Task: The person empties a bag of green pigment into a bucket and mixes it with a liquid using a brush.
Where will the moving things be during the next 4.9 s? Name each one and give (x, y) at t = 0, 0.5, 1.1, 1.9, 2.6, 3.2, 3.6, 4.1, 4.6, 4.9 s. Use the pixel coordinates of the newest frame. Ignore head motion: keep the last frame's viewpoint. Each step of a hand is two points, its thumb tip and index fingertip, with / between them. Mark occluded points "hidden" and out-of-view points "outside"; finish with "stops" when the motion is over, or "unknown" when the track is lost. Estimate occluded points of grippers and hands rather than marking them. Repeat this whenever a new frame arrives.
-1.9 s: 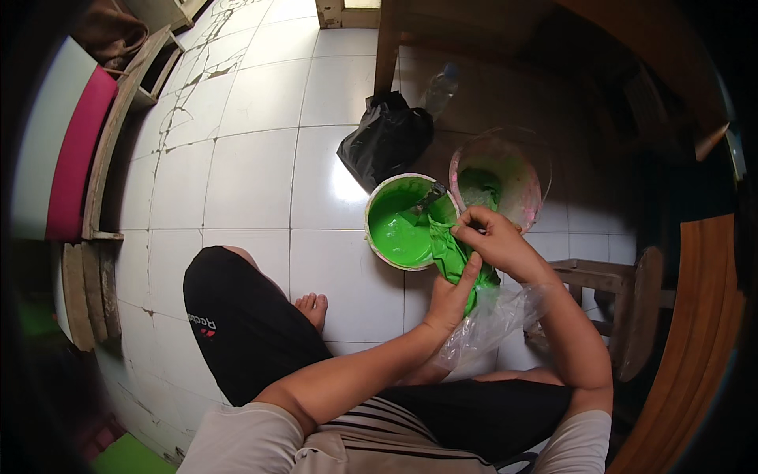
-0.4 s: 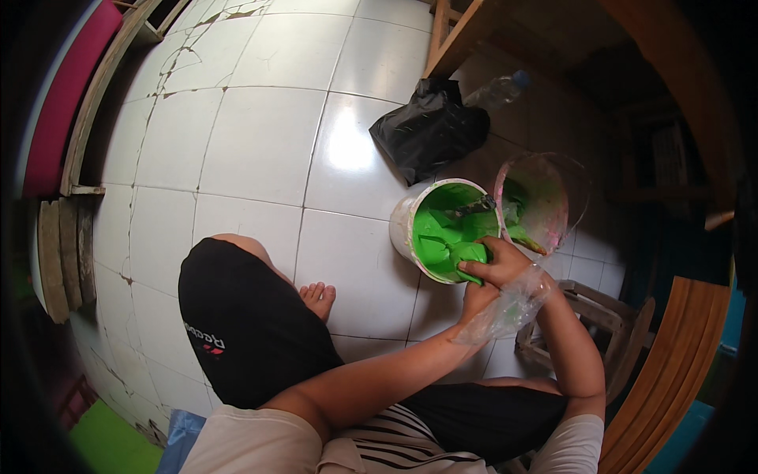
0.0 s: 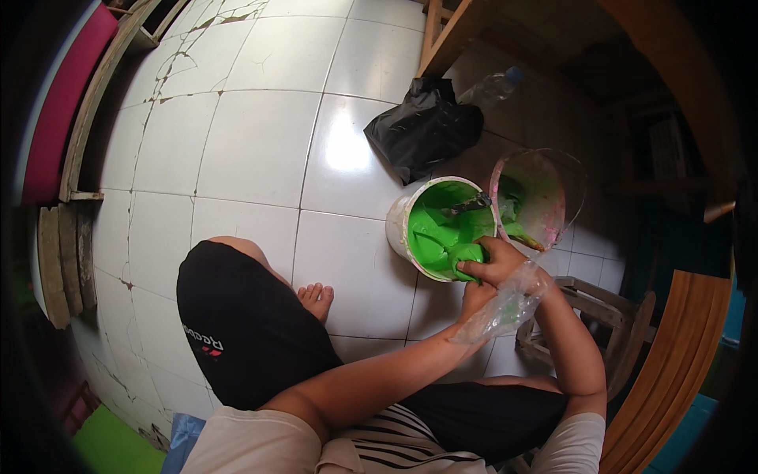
clear plastic bag of green pigment: (488, 284) (489, 285) (491, 285) (493, 288) (495, 291) (496, 291) (498, 292) stops
right hand: (460, 268)/(469, 250) (463, 268)/(466, 252) (460, 276)/(468, 247) (467, 264)/(471, 255) (471, 252)/(472, 255) (459, 248)/(471, 257) (460, 249)/(466, 251) (462, 258)/(474, 257) stops

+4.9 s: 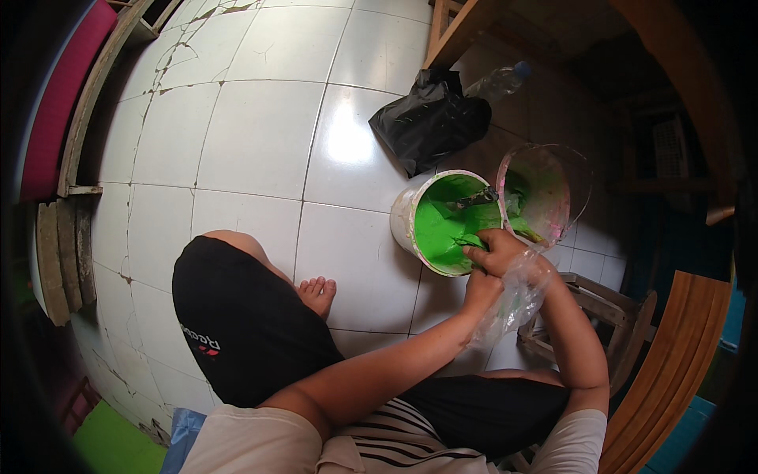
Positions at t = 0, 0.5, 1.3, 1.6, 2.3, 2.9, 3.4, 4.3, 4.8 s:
left hand: (504, 267)/(490, 246) (503, 264)/(494, 248) (501, 265)/(494, 249) (504, 266)/(494, 247) (508, 268)/(491, 249) (510, 270)/(498, 251) (509, 272)/(496, 254) (500, 262)/(490, 249) (458, 249)/(473, 250)
right hand: (464, 253)/(474, 249) (466, 261)/(471, 240) (473, 254)/(469, 244) (475, 250)/(474, 251) (468, 237)/(472, 245) (466, 242)/(472, 244) (464, 248)/(476, 246) (464, 236)/(467, 247) (465, 241)/(469, 241)

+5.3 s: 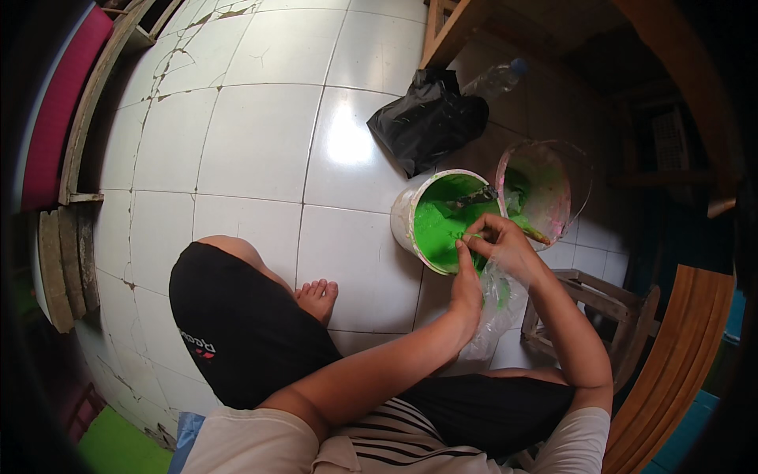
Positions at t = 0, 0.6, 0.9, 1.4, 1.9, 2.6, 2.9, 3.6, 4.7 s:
clear plastic bag of green pigment: (494, 292) (494, 288) (494, 290) (479, 288) (472, 271) (457, 256) (456, 259) (453, 276) (457, 293)
putty knife with black handle: (473, 198) (473, 198) (473, 198) (473, 198) (473, 198) (472, 206) (462, 207) (490, 210) (511, 216)
left hand: (456, 242)/(475, 255) (459, 245)/(473, 248) (460, 249)/(483, 253) (460, 237)/(472, 239) (455, 229)/(466, 225) (460, 230)/(467, 234) (458, 231)/(467, 235) (449, 236)/(457, 233) (451, 246)/(457, 247)
right hand: (468, 241)/(469, 237) (468, 238)/(468, 236) (467, 239)/(468, 237) (473, 236)/(472, 233) (468, 228)/(464, 224) (466, 201)/(478, 186) (455, 210)/(461, 198) (496, 200)/(504, 192) (538, 205)/(534, 206)

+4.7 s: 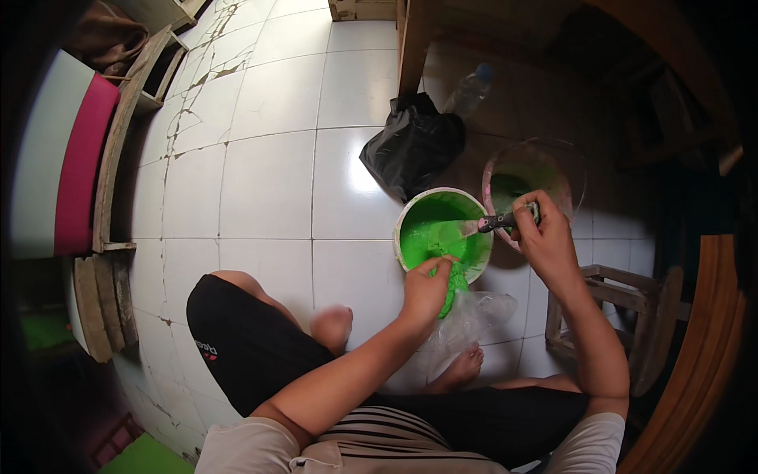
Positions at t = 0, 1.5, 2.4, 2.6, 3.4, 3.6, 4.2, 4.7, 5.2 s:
clear plastic bag of green pigment: (459, 306) (466, 309) (468, 308) (469, 308) (495, 261) (526, 199) (516, 199) (507, 197) (515, 202)
left hand: (448, 261)/(456, 261) (454, 260)/(462, 262) (454, 258)/(463, 261) (455, 260)/(464, 261) (506, 216)/(504, 205) (553, 168)/(547, 158) (506, 176)/(497, 175) (485, 175)/(480, 175) (522, 140)/(498, 136)
right hand: (520, 207)/(518, 209) (524, 197)/(523, 200) (525, 195)/(522, 200) (520, 198)/(519, 201) (508, 220)/(507, 209) (555, 200)/(551, 195) (570, 207)/(565, 206) (559, 203)/(554, 201) (521, 215)/(523, 209)

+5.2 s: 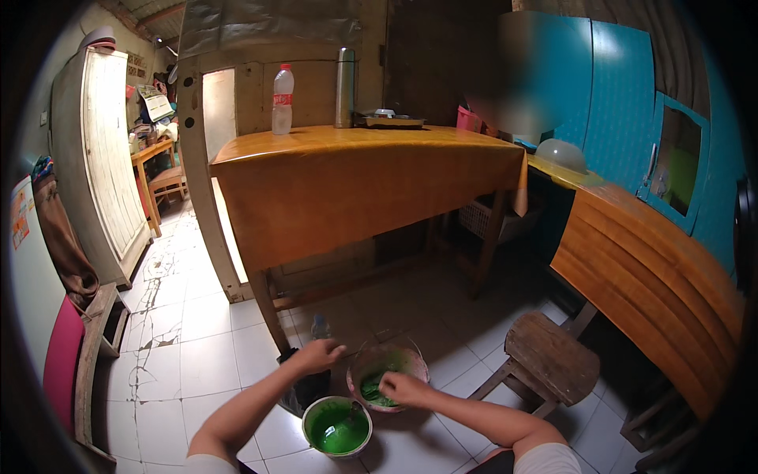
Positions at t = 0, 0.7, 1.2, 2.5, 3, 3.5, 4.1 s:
putty knife with black handle: (354, 410) (353, 415) (351, 408) (332, 431) (346, 420) (342, 435) (348, 417)
left hand: (345, 348)/(337, 353) (313, 407)/(316, 410) stops
right hand: (381, 388)/(383, 384) (366, 434)/(368, 423) (369, 417)/(367, 409) (336, 436)/(339, 430) (349, 420)/(352, 415) (345, 435)/(352, 429) (352, 421)/(357, 416)

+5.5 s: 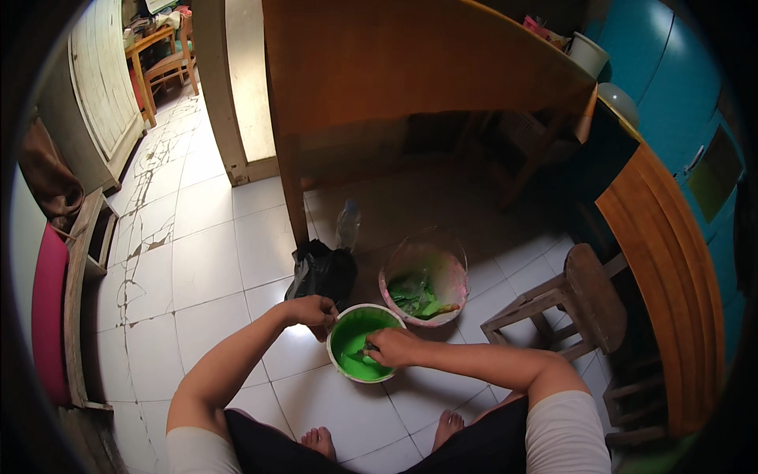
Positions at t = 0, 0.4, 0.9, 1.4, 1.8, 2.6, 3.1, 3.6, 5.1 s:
putty knife with black handle: (365, 351) (378, 327) (363, 339) (377, 358) (375, 333) (360, 351) (388, 330) (370, 350) (387, 342)
right hand: (367, 353)/(373, 345) (380, 332)/(384, 324) (364, 344)/(367, 335) (382, 357)/(391, 350) (380, 337)/(386, 330) (369, 356)/(369, 346) (384, 335)/(392, 329) (372, 353)/(373, 344) (387, 342)/(395, 332)

